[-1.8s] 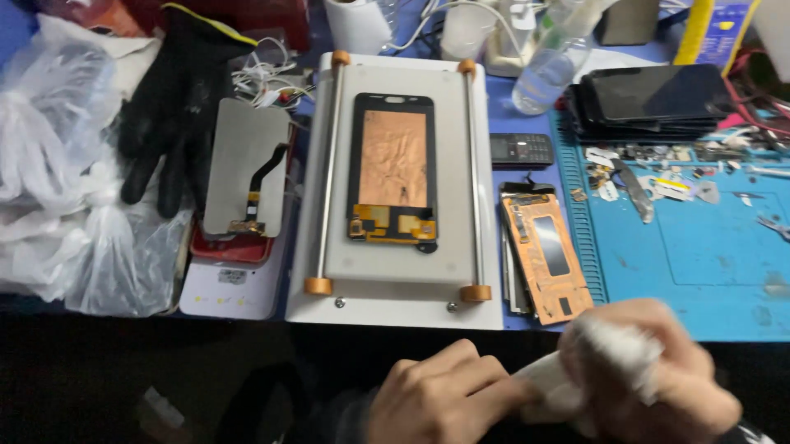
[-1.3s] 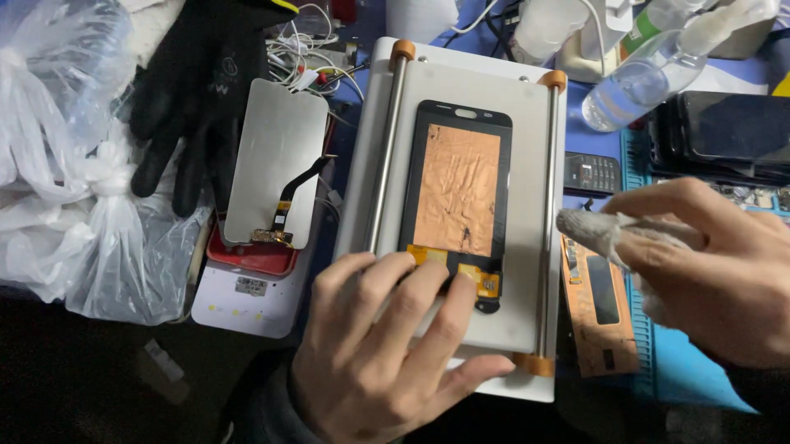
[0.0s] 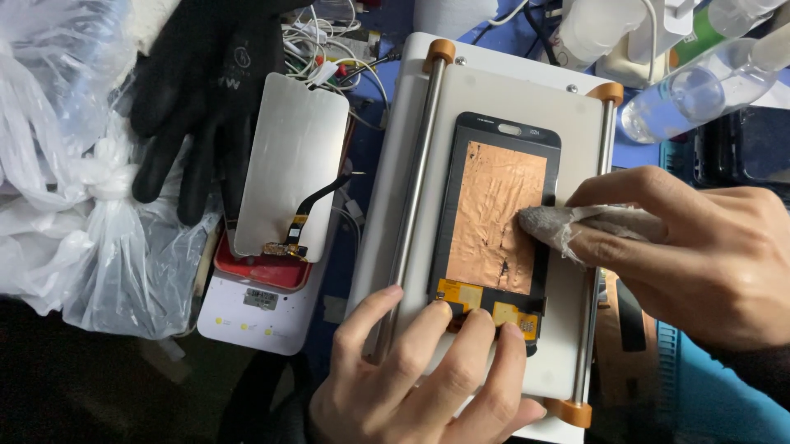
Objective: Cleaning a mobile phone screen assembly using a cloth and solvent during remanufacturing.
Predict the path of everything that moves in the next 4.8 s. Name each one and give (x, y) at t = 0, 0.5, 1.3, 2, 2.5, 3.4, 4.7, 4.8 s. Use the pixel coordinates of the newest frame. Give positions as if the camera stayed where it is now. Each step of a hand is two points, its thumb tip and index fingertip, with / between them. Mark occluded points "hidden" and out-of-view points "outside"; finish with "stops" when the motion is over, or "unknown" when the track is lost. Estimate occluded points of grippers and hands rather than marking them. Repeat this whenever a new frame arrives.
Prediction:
white cleaning cloth: (576, 228) (517, 269) (553, 106) (523, 150) (541, 113) (549, 120) (687, 119) (741, 139)
left hand: (546, 390)/(512, 330) (543, 402)/(516, 338) (541, 409)/(512, 329) (526, 392)/(514, 333) (529, 407)/(514, 339) (535, 411)/(514, 342) (571, 430)/(540, 351) (578, 436)/(542, 352)
right hand: (612, 243)/(579, 239) (561, 288)/(530, 277) (553, 102)/(577, 85) (556, 163)/(537, 160) (551, 114)/(564, 86) (549, 128)/(575, 129) (689, 141)/(681, 153) (723, 171)/(725, 176)

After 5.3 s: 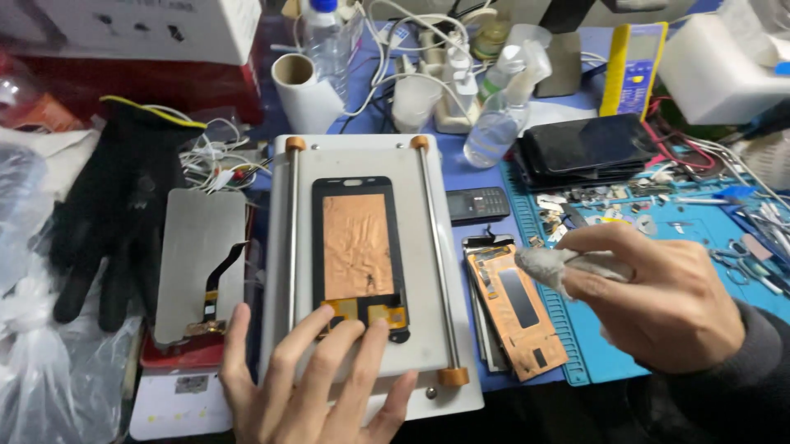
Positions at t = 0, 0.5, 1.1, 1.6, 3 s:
white cleaning cloth: (564, 266) outside outside outside outside
left hand: (407, 370)/(386, 329) outside outside outside outside
right hand: (589, 295)/(563, 278) outside outside outside unknown

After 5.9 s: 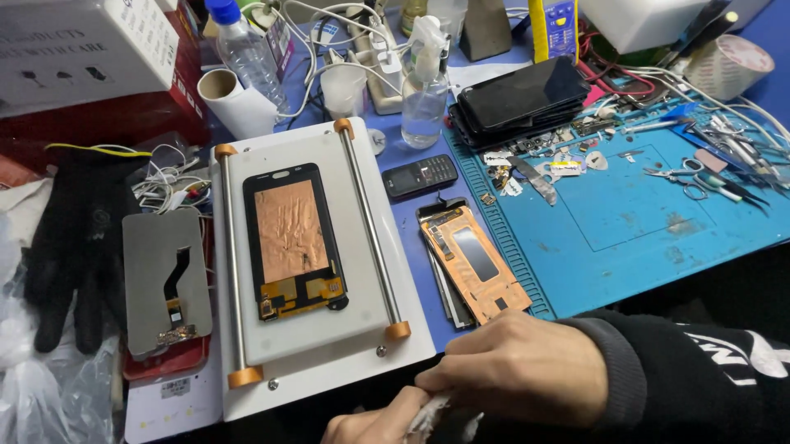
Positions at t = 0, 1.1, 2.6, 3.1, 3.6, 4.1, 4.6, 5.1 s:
white cleaning cloth: (438, 417) (452, 421) (518, 379) (432, 203) (349, 247) (345, 147) (342, 159) (356, 161)
left hand: (435, 409)/(435, 394) (426, 399)/(401, 353) (475, 402)/(475, 372) (321, 326)/(299, 283) (305, 310)/(314, 279) (304, 303)/(311, 278) (287, 298)/(307, 274) (285, 294)/(306, 277)
right hand: (455, 396)/(433, 392) outside outside/(519, 384) (427, 228)/(410, 216) (369, 244)/(348, 246) (367, 138)/(363, 150) (363, 165)/(367, 169) (361, 151)/(360, 173)

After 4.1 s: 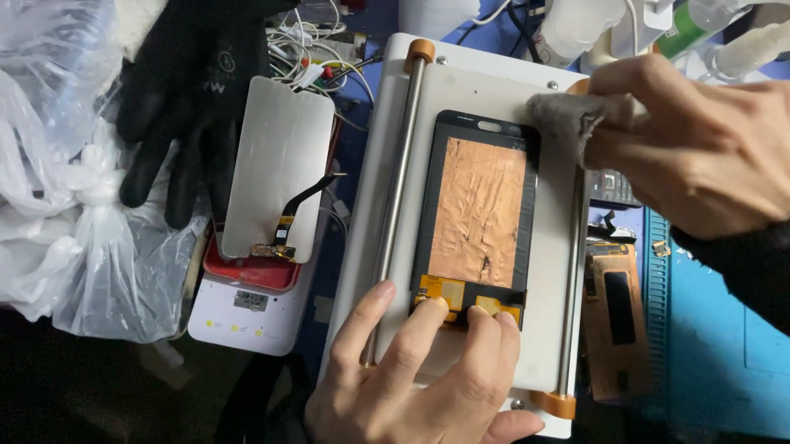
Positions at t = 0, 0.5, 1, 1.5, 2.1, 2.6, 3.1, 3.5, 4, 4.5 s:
white cleaning cloth: (578, 121) (573, 142) (606, 162) (566, 232) (563, 204) (567, 196) (569, 202) (562, 246) (567, 223) (606, 207)
left hand: (543, 411)/(504, 323) (544, 415)/(509, 322) (538, 402)/(508, 327) (540, 399)/(514, 322) (548, 405)/(519, 324) (549, 417)/(517, 325) (551, 419)/(515, 332) (559, 417)/(521, 325) (558, 420)/(523, 328) (513, 406)/(508, 362)
right hand: (623, 128)/(604, 142) (605, 169)/(603, 175) (621, 151)/(605, 184) (590, 239)/(586, 232) (598, 213)/(591, 223) (609, 202)/(602, 219) (606, 199)/(592, 221) (593, 250)/(579, 242) (605, 232)/(590, 244) (635, 197)/(626, 233)

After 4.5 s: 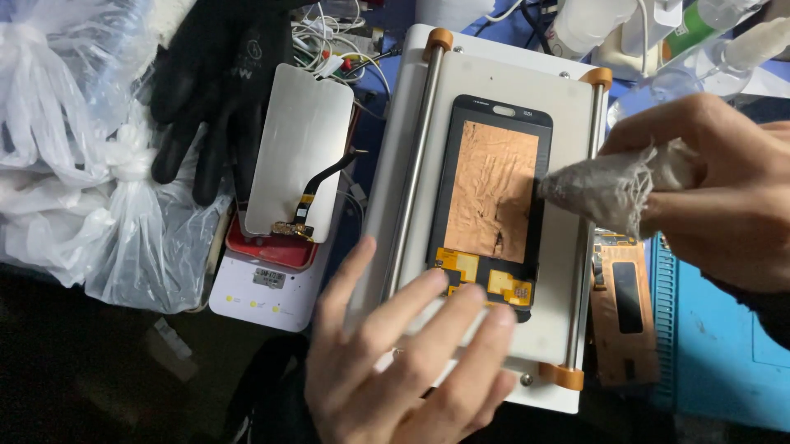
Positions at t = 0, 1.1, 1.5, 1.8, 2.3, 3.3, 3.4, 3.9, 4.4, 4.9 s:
white cleaning cloth: (609, 189) (527, 241) (533, 221) (532, 144) (519, 153) (517, 111) (532, 94) (533, 112) (520, 134) (511, 182)
left hand: (518, 363)/(513, 320) (501, 314)/(506, 308) (501, 333)/(497, 316) (505, 330)/(498, 308) (529, 361)/(498, 300) (527, 362)/(496, 307) (526, 361)/(492, 305) (526, 357)/(490, 306) (522, 360)/(492, 304) (516, 360)/(491, 311)
right hand: (636, 179)/(627, 213) (566, 215)/(542, 216) (569, 231)/(558, 228) (577, 135)/(565, 156) (569, 148)/(548, 161) (558, 106)/(540, 127) (586, 89)/(574, 114) (584, 105)/(568, 135) (566, 111)/(550, 128) (555, 182)/(545, 195)

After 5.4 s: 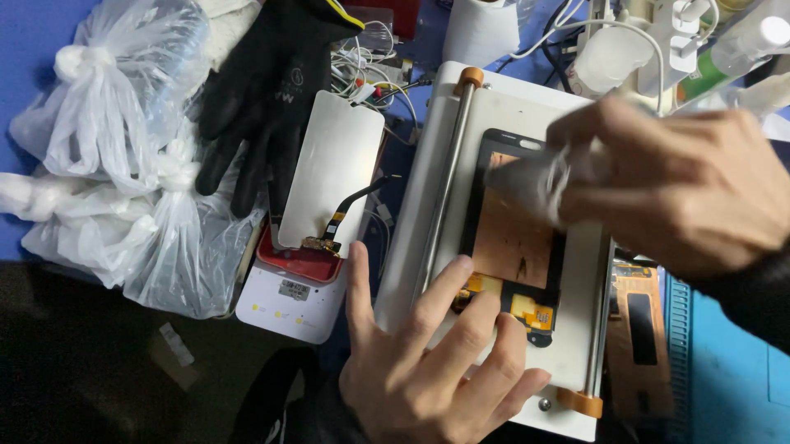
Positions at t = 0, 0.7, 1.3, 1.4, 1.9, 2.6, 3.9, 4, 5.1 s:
white cleaning cloth: (537, 181) (521, 171) (667, 189) (632, 247) (587, 252) (581, 195) (607, 228) (608, 228) (609, 275)
left hand: (553, 364)/(511, 328) (565, 356)/(541, 329) (563, 376)/(535, 321) (567, 377)/(544, 327) (551, 388)/(533, 338) (549, 393)/(532, 333) (564, 363)/(542, 320) (565, 365)/(543, 321) (572, 368)/(550, 320)
right hand: (580, 176)/(568, 189) (560, 174)/(546, 187) (679, 202)/(675, 212) (662, 241)/(635, 264) (635, 274)/(610, 262) (617, 199)/(609, 205) (650, 238)/(633, 234) (653, 239)/(631, 232) (628, 283)/(643, 278)

